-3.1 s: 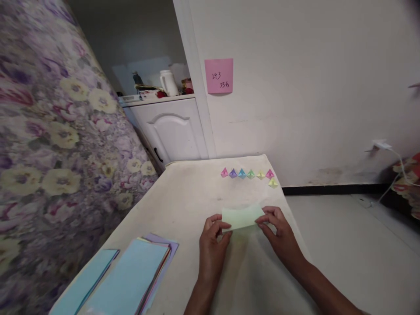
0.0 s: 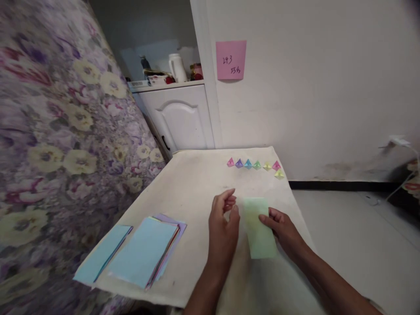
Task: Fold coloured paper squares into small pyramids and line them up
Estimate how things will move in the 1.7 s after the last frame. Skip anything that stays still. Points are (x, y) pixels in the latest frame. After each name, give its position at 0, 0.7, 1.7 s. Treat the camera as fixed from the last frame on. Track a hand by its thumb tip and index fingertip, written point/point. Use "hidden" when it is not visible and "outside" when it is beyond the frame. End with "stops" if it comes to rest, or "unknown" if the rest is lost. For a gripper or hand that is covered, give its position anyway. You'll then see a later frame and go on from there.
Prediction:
light green paper sheet: (259, 229) (259, 231) (259, 208)
left hand: (235, 234)/(233, 221) (259, 223)/(261, 223) (250, 217)/(250, 220)

